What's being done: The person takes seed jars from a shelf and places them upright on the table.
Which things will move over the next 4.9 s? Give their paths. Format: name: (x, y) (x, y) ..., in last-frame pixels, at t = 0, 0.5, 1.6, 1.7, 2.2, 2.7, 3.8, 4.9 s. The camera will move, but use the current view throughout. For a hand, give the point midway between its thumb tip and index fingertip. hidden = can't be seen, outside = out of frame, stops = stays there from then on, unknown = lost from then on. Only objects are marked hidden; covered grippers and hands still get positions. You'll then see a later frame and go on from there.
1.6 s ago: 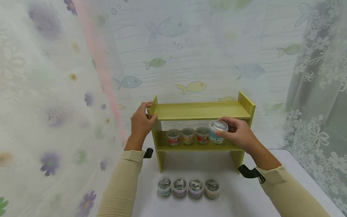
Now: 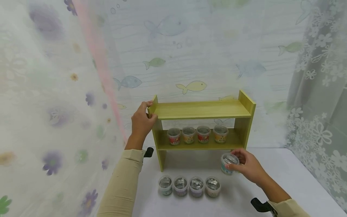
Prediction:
seed jar with blue label: (229, 163) (231, 173) (230, 185) stops
right hand: (226, 158) (227, 168) (226, 180) (226, 180) (225, 181) (225, 179) (223, 148) (220, 131)

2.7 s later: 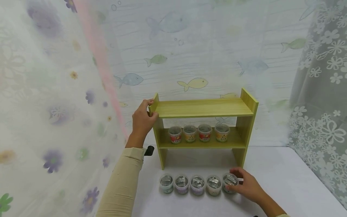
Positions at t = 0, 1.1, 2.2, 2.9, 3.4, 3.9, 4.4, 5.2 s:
seed jar with yellow label: (222, 133) (222, 133) (222, 133) (222, 133) (222, 134) (222, 136) (222, 139) (209, 149)
right hand: (226, 178) (225, 147) (222, 130) (220, 129) (220, 130) (220, 133) (218, 136) (205, 147)

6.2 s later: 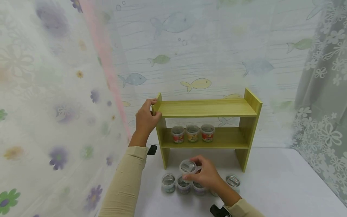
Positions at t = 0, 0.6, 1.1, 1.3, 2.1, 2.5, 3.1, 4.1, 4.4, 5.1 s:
seed jar with yellow label: (188, 169) (179, 180) (171, 192) (170, 194) (168, 199) stops
right hand: (185, 168) (176, 178) (168, 192) (166, 195) (165, 199) (164, 198) (166, 192) (206, 130) stops

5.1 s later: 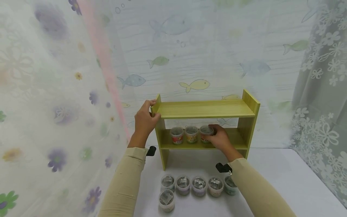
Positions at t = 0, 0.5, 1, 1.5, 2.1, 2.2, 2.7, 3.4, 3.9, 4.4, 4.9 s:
seed jar with red label: (206, 134) (205, 136) (205, 138) (205, 140) (204, 142) (204, 143) (201, 146) (196, 157) (192, 169) (188, 183) (185, 191)
right hand: (204, 130) (203, 132) (202, 134) (202, 135) (202, 138) (202, 138) (198, 144) (193, 157) (188, 167) (184, 182) (180, 190)

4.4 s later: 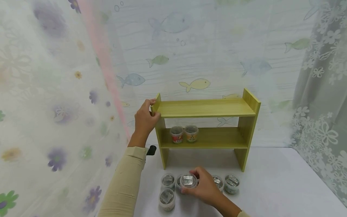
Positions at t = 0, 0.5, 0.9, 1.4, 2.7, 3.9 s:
seed jar with red label: (188, 183) (185, 191) (185, 196) (185, 200) stops
right hand: (184, 181) (181, 190) (181, 195) (181, 200) (181, 200) (184, 179)

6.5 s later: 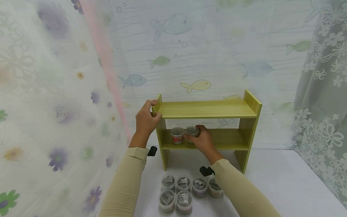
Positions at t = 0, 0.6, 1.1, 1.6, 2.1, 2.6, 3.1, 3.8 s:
seed jar with yellow label: (192, 135) (193, 136) (193, 137) (194, 138) (196, 142) (197, 144) (199, 149) (200, 165)
right hand: (189, 130) (189, 129) (191, 132) (192, 134) (192, 137) (194, 139) (196, 146) (196, 162)

